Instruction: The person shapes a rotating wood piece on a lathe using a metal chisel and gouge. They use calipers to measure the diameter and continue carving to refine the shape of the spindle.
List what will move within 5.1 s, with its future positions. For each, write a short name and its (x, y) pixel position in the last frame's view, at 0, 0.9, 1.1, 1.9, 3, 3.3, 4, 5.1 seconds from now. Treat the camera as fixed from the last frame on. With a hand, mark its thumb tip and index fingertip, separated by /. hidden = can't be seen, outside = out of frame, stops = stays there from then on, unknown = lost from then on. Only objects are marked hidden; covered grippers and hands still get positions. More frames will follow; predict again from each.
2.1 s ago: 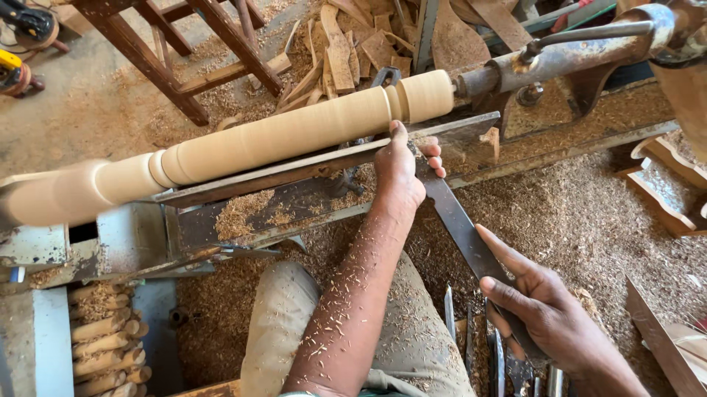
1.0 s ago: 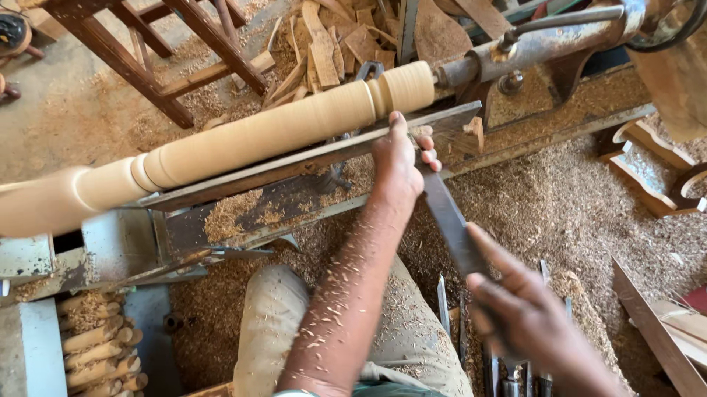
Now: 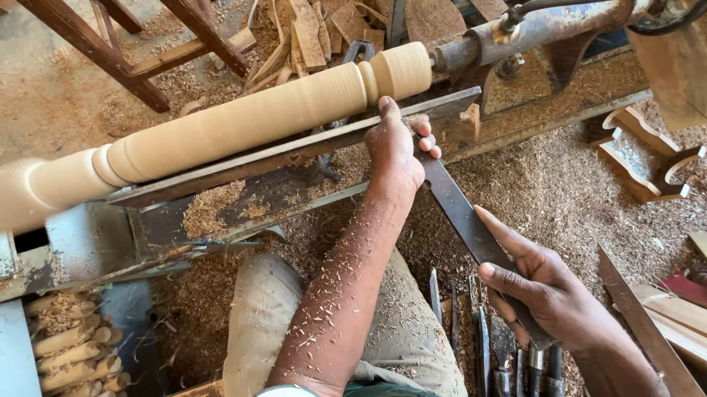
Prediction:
flat wide steel chisel: (477, 237) (439, 241) (414, 243) (476, 234) (424, 165) (426, 156) stops
thin chisel with black handle: (484, 355) (484, 355) (484, 355) (484, 355) (484, 355) (484, 355) (474, 366) (450, 293)
left hand: (382, 97)/(407, 111) (397, 95)/(421, 118) (398, 95)/(421, 122) (386, 94)/(412, 108) (302, 302)/(310, 283) (316, 299)/(325, 284) (462, 257)/(473, 272) (364, 105)/(382, 120)
right hand: (485, 270)/(480, 214) (440, 285)/(457, 230) (412, 288)/(434, 230) (489, 261)/(480, 209) (441, 174)/(451, 167) (465, 297)/(465, 313) (461, 289)/(468, 285) (456, 331)/(448, 288)

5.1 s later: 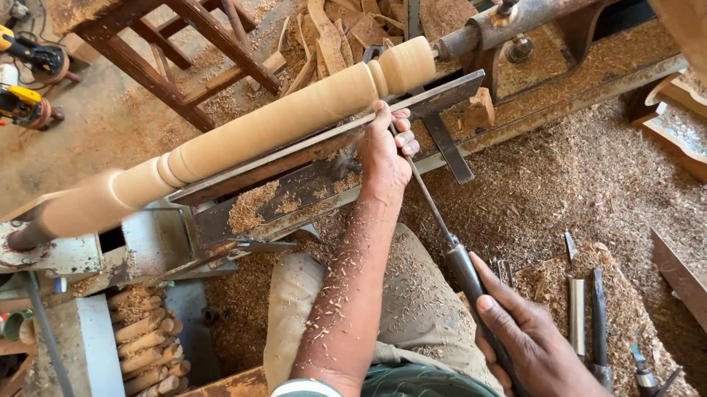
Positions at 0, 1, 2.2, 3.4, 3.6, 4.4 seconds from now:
thin chisel with black handle: (456, 249) (456, 241) (451, 246) (451, 232) (446, 232) (489, 339)
left hand: (381, 100)/(399, 113) (385, 100)/(392, 102) (387, 97)/(396, 102) (384, 98)/(393, 100) (387, 99)/(395, 100) (428, 238)/(420, 224)
right hand: (481, 305)/(473, 267) (493, 302)/(484, 267) (496, 302)/(488, 267) (496, 302)/(485, 272) (495, 299)/(493, 273) (520, 354)/(524, 360)

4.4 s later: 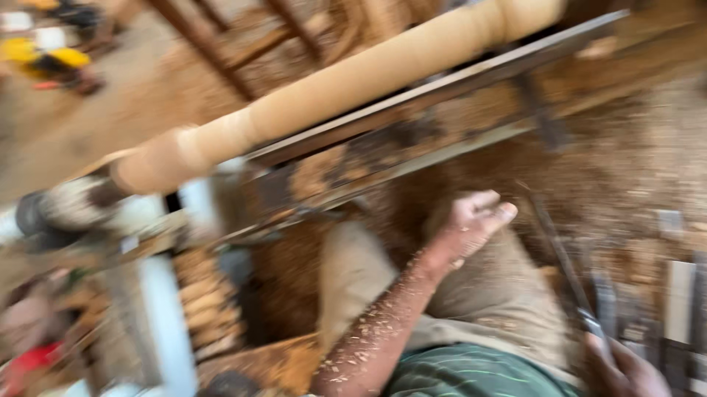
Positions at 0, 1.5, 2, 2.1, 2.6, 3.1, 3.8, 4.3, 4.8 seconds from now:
gouge with pale handle: hidden (682, 342) (625, 280) (560, 254) (467, 177) (486, 173) (497, 166) (384, 211) (414, 201)
left hand: (510, 209)/(494, 195) (399, 259)/(404, 252) (506, 221)/(508, 219) (517, 179)/(528, 191) (435, 73)/(465, 88) (457, 60)/(482, 89) (465, 51)/(491, 80) (356, 100)/(383, 128) (388, 84)/(414, 115)
right hand: (591, 336)/(591, 342) (678, 360)/(696, 364) (647, 295)/(620, 281) (587, 275)/(564, 253) (476, 207)/(477, 172) (493, 202)/(494, 168) (500, 194)/(501, 160) (390, 234)/(396, 198) (414, 227)/(420, 193)

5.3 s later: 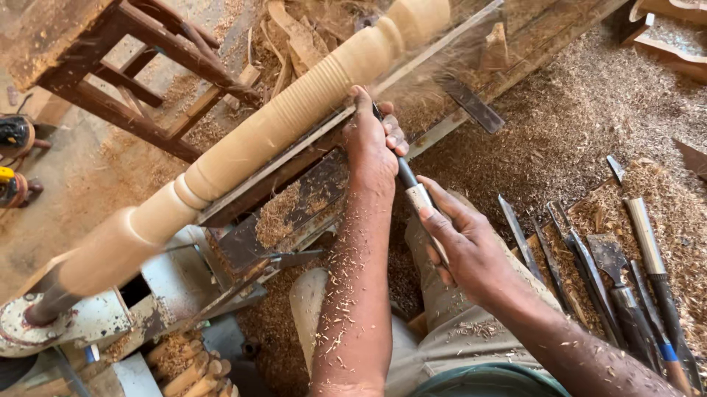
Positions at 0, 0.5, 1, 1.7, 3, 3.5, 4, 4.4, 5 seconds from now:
gouge with pale handle: (413, 187) (439, 168) (356, 221) (343, 232) (360, 223) (377, 210) (399, 195) (418, 179) (431, 167)
left hand: (353, 85)/(387, 109) (385, 58)/(415, 88) (292, 130)/(327, 150) (285, 136)/(320, 156) (298, 122)/(333, 143) (316, 107)/(350, 130) (338, 90)/(372, 115) (359, 74)/(392, 100) (367, 65)/(404, 89)
right hand: (423, 214)/(418, 182) (449, 191)/(438, 158) (365, 246)/(359, 211) (351, 261)/(349, 226) (366, 246)/(362, 212) (385, 231)/(381, 199) (409, 217)/(404, 185) (430, 200)/(419, 170) (440, 189)/(430, 158)

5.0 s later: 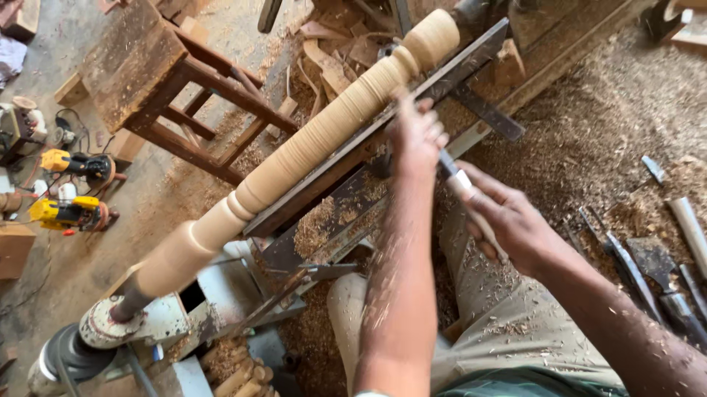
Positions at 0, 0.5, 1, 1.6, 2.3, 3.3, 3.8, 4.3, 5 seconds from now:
gouge with pale handle: (454, 174) (454, 175) (427, 197) (443, 182) (467, 162) (398, 221) (422, 204) (438, 187) (435, 194)
left hand: (391, 88)/(425, 106) (395, 91)/(427, 107) (364, 113)/(398, 129) (383, 96)/(414, 113) (401, 78)/(435, 95) (338, 139)/(370, 154) (364, 117)/(397, 134) (384, 99)/(415, 116) (376, 108)/(407, 123)
right hand: (461, 192)/(452, 166) (463, 182)/(457, 166) (440, 211)/(431, 183) (452, 193)/(446, 173) (478, 173)/(467, 150) (400, 241)/(400, 211) (423, 221)/(419, 194) (441, 208)/(433, 179) (440, 209)/(431, 184)

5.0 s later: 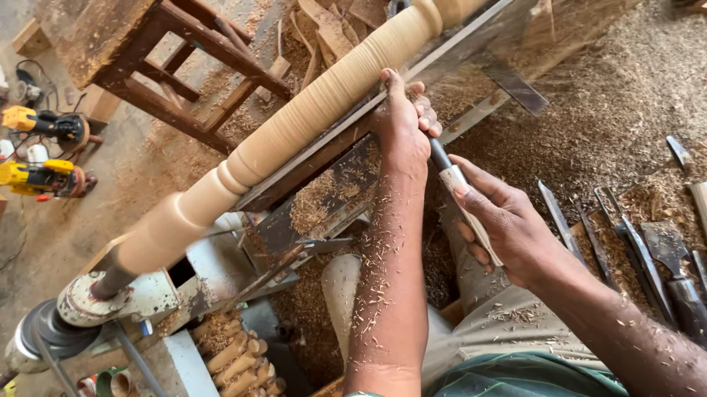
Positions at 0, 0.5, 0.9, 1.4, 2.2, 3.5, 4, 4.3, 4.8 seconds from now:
gouge with pale handle: (447, 169) (464, 152) (460, 150) (473, 146) (494, 125) (380, 208) (381, 210) (369, 220) (351, 231)
left hand: (384, 69)/(419, 88) (402, 50)/(438, 73) (393, 58)/(428, 77) (404, 50)/(439, 70) (423, 31)/(458, 50) (312, 126)/(345, 139) (320, 120)/(353, 135) (310, 128)/(343, 143) (297, 139)/(329, 154)
right hand: (457, 186)/(445, 158) (472, 169)/(462, 143) (475, 170)/(464, 143) (490, 154)/(476, 135) (514, 144)/(498, 114) (389, 234)/(378, 200) (386, 235)/(376, 200) (370, 244)/(364, 208) (352, 258)/(350, 220)

